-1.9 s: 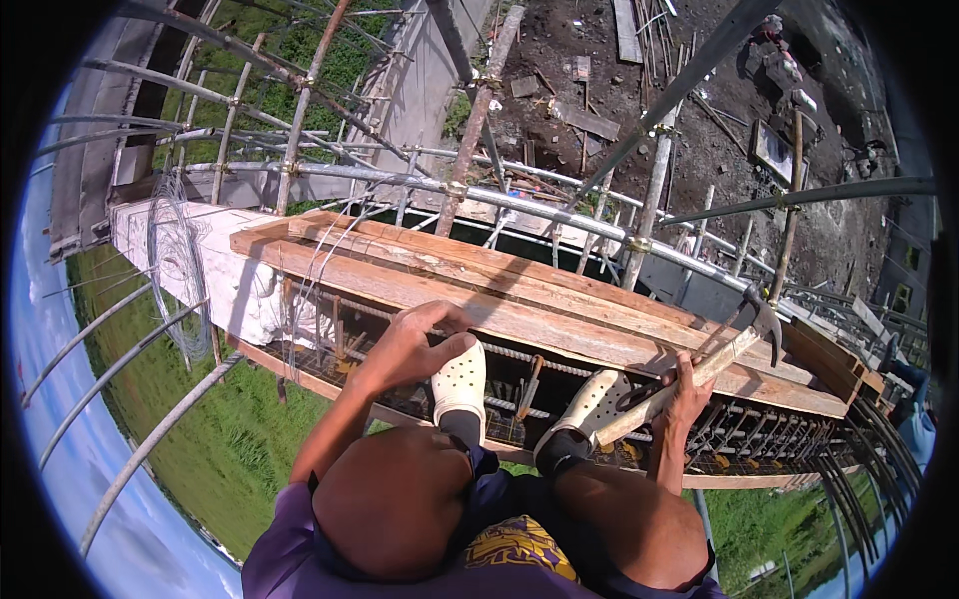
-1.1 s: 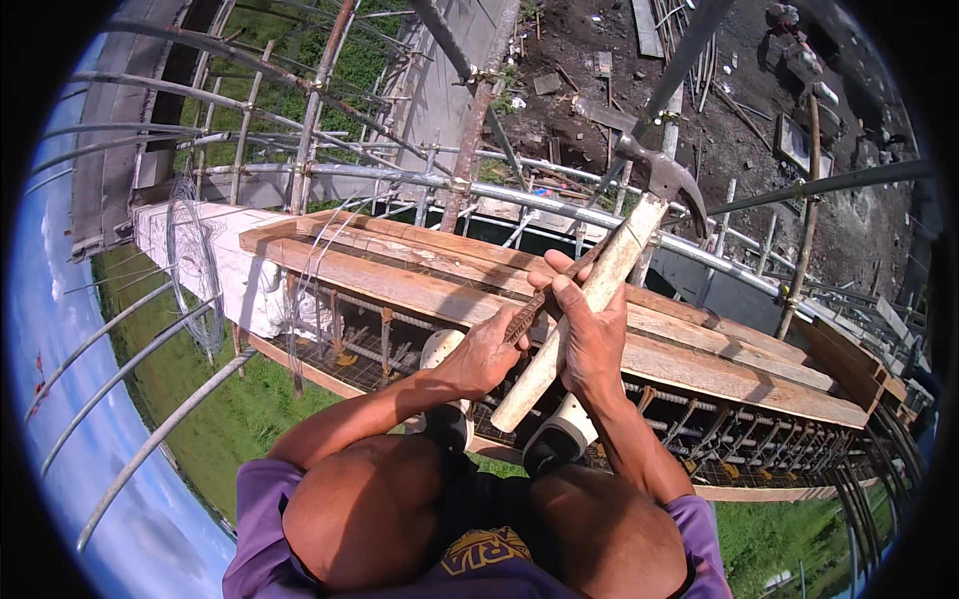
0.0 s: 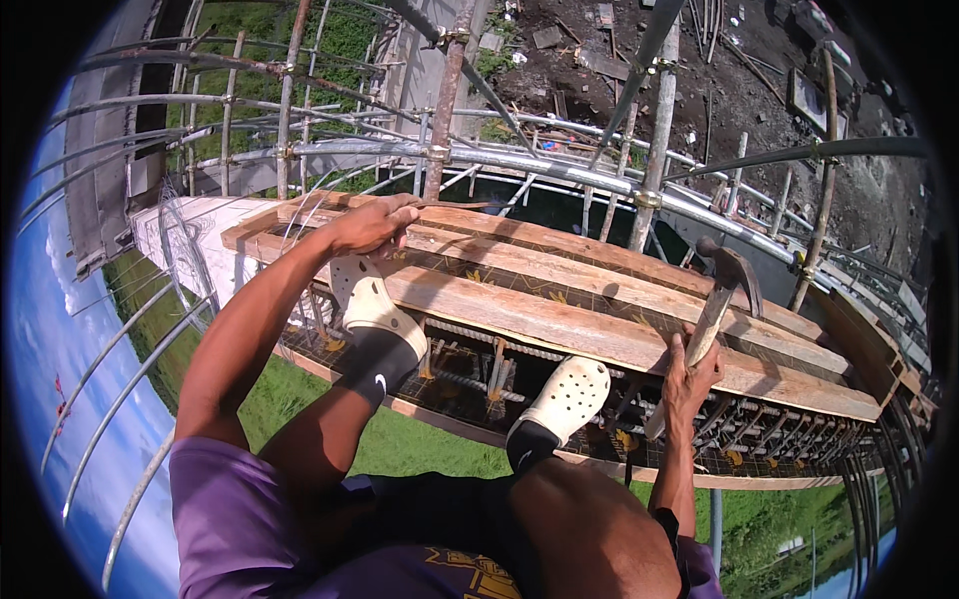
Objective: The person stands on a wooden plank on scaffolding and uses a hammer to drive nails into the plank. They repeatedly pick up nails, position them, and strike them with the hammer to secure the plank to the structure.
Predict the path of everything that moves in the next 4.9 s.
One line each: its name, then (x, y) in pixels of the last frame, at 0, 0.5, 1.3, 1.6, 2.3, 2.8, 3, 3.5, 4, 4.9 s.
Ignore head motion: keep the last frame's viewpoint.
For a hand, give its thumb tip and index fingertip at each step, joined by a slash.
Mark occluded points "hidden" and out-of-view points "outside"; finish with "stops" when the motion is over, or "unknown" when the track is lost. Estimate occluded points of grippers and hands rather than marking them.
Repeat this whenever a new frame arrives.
claw hammer with wooden handle: (701, 337) (710, 344) (681, 243) (572, 225) (562, 257) (576, 187) (556, 240) (575, 188) (615, 148) (577, 246)
bent rebar hook tool with looped handle: (420, 205) (432, 209) (438, 207) (434, 210) (436, 212) (438, 211) (437, 210) (436, 210) (439, 207) (453, 196)
left hand: (418, 210)/(423, 212) (425, 209)/(426, 212) (430, 198)/(414, 198) (426, 202)/(409, 205) (428, 203)/(410, 204) (426, 202)/(406, 205) (428, 201)/(412, 202) (428, 202)/(415, 203) (429, 199)/(405, 199) (445, 180)/(417, 176)
right hand: (676, 339)/(693, 330) (684, 343)/(696, 337) (648, 256)/(682, 256) (544, 210)/(561, 231) (542, 259)/(538, 260) (554, 159)/(569, 173) (526, 224)/(539, 227) (557, 156)/(572, 166) (597, 113)/(608, 129) (549, 227)/(560, 237)

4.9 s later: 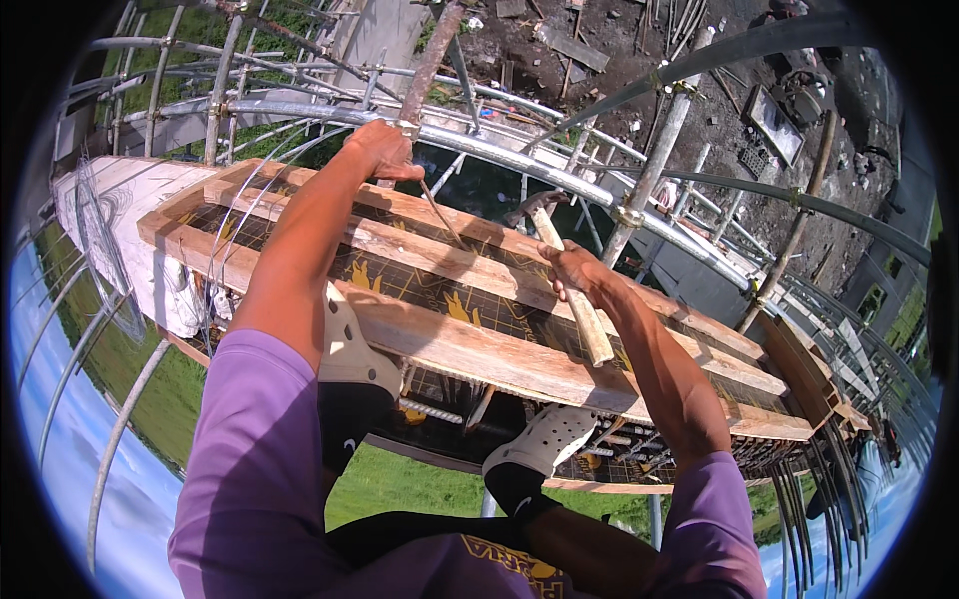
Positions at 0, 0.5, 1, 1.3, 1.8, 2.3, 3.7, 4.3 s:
claw hammer with wooden handle: (565, 270) (598, 217) (648, 180) (547, 280) (563, 251) (679, 244) (703, 383) (629, 400)
bent rebar hook tool with looped handle: (427, 192) (433, 192) (426, 192) (424, 196) (426, 195) (420, 186) (419, 159) (402, 131)
left hand: (421, 172)/(384, 161) (425, 171)/(392, 159) (416, 174)/(383, 166) (416, 173)/(386, 163) (419, 174)/(387, 163) (394, 186)/(377, 170) (388, 127)/(403, 113) (378, 97)/(382, 94)
right hand: (538, 245)/(545, 255) (590, 180)/(591, 197) (642, 146)/(638, 167) (515, 272)/(523, 285) (537, 225)/(544, 237) (655, 211)/(661, 224) (696, 382)/(691, 376) (660, 352)/(673, 344)

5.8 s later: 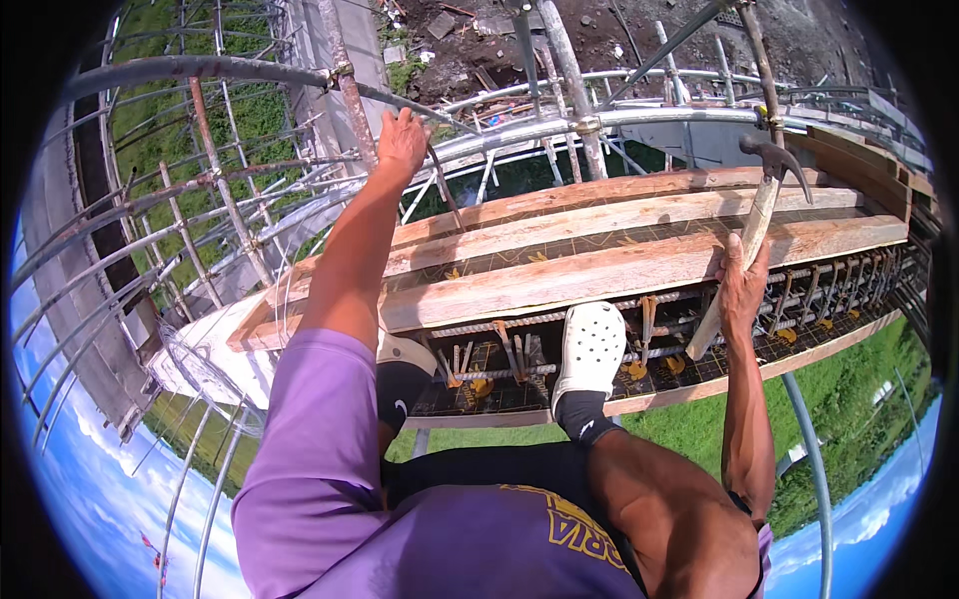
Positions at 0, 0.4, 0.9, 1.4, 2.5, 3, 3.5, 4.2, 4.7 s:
claw hammer with wooden handle: (749, 240) (750, 247) (656, 163) (498, 102) (439, 73) (496, 45) (706, 200) (716, 194) (709, 231)
bent rebar hook tool with looped handle: (436, 163) (407, 178) (422, 178) (435, 178) (440, 180) (445, 171) (418, 170) (403, 150) (382, 176)
left hand: (425, 135)/(427, 133) (380, 168)/(389, 162) (403, 154)/(403, 143) (438, 130)/(446, 144) (444, 138)/(446, 152) (454, 135)/(457, 146) (369, 109)/(397, 129) (367, 101)/(390, 125) (338, 135)/(348, 148)
right hand: (735, 235)/(738, 232) (738, 237)/(742, 238) (632, 166)/(640, 162) (486, 136)/(511, 111) (403, 89)/(442, 74) (446, 57)/(489, 47) (688, 209)/(706, 200) (702, 212)/(710, 187) (703, 204)/(714, 190)

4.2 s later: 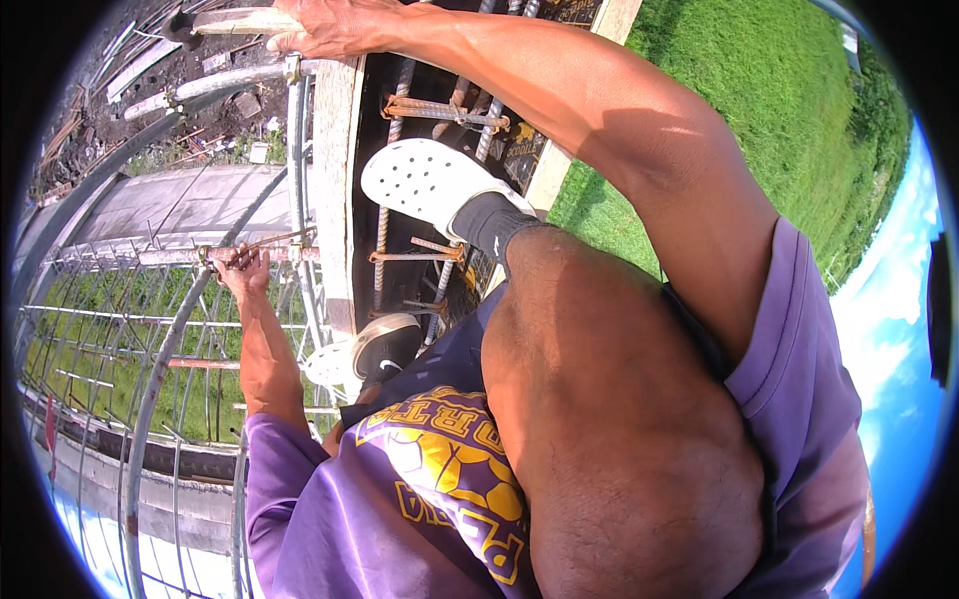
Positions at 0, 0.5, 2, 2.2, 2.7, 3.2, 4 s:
claw hammer with wooden handle: (277, 21) (330, 21) outside outside outside (249, 175) (267, 179)
bent rebar hook tool with looped handle: (261, 243) (282, 259) (312, 258) (308, 260) (332, 256) stops
left hand: (214, 263)/(236, 250) (237, 286)/(249, 281) (290, 284)/(308, 288) (283, 285)/(301, 293) (317, 284)/(331, 295) stops
right hand: (289, 42)/(276, 23) (279, 42)/(283, 15) outside outside outside (252, 197)/(264, 170) (252, 200)/(264, 186)

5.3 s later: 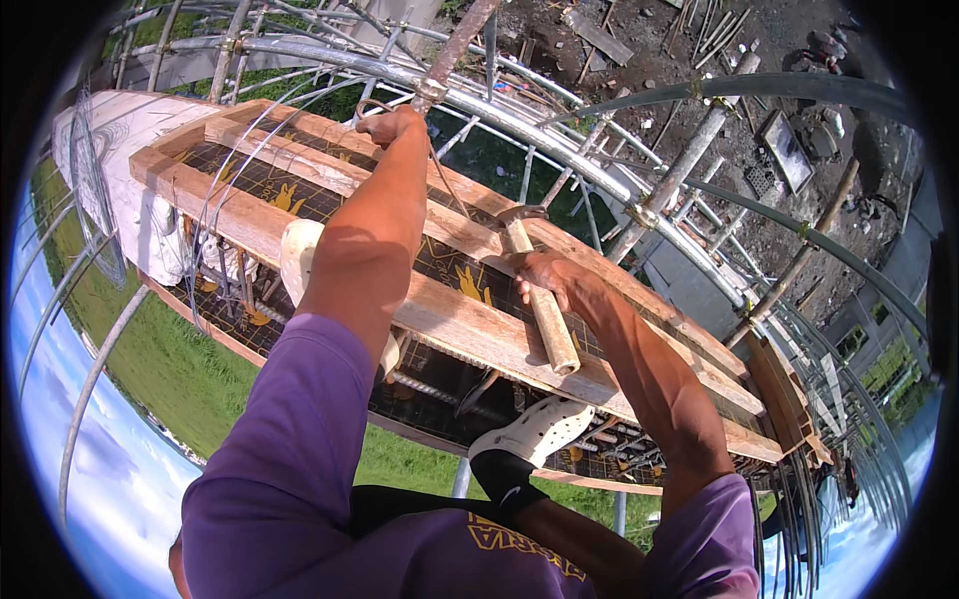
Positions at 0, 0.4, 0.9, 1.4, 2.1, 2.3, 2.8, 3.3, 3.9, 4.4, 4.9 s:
claw hammer with wooden handle: (533, 277) (653, 221) (653, 254) (714, 445) (703, 407) (698, 408) (705, 409) (686, 400) (713, 386) stops
bent rebar hook tool with looped handle: (433, 157) (442, 147) (461, 138) (541, 135) (516, 152) (563, 161) (546, 168) (532, 131) (518, 105) (531, 114) (398, 77)
left hand: (402, 114)/(375, 121) (413, 106)/(383, 112) (454, 88)/(425, 93) (565, 118)/(544, 104) (555, 113)/(556, 108) (602, 156)/(602, 149) (609, 145)/(584, 156) (580, 94)/(564, 97) (568, 64)/(553, 71) (591, 72)/(559, 81) (369, 76)/(365, 69)
right hand: (527, 240)/(532, 254) (649, 172)/(642, 192) (642, 220)/(642, 237) (717, 429)/(710, 432) (699, 401)/(698, 398) (699, 404)/(705, 396) (700, 402)/(695, 398) (698, 393)/(709, 389) stops

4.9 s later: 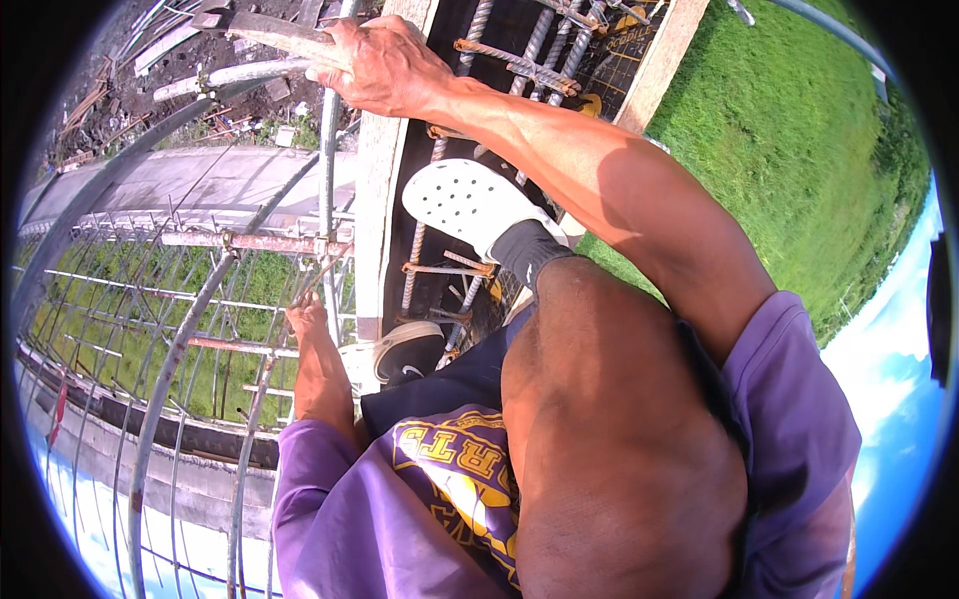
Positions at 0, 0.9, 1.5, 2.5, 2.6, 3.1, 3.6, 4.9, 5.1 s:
claw hammer with wooden handle: (307, 45) (308, 52) (299, 52) (365, 37) (374, 37) (375, 13) hidden (373, 356) (374, 342)
bent rebar hook tool with looped handle: (315, 280) (134, 310) (143, 366) (267, 473) (292, 472) (398, 481) (475, 413) (463, 312) (467, 312)
left hand: (316, 300)/(314, 301) (76, 298)/(96, 299) (109, 321)/(118, 338) (257, 484)/(260, 482) (286, 488)/(291, 485) (402, 513)/(404, 504) (527, 448)/(519, 437) (524, 339)/(505, 337) (525, 343)/(507, 341)
right hand: (313, 80)/(337, 42) (317, 82)/(333, 47) (307, 81)/(329, 50) (364, 67)/(380, 35) (369, 65)/(389, 34) (380, 50)/(397, 18) (350, 43)/(351, 8) (380, 349)/(363, 359) (379, 336)/(362, 346)

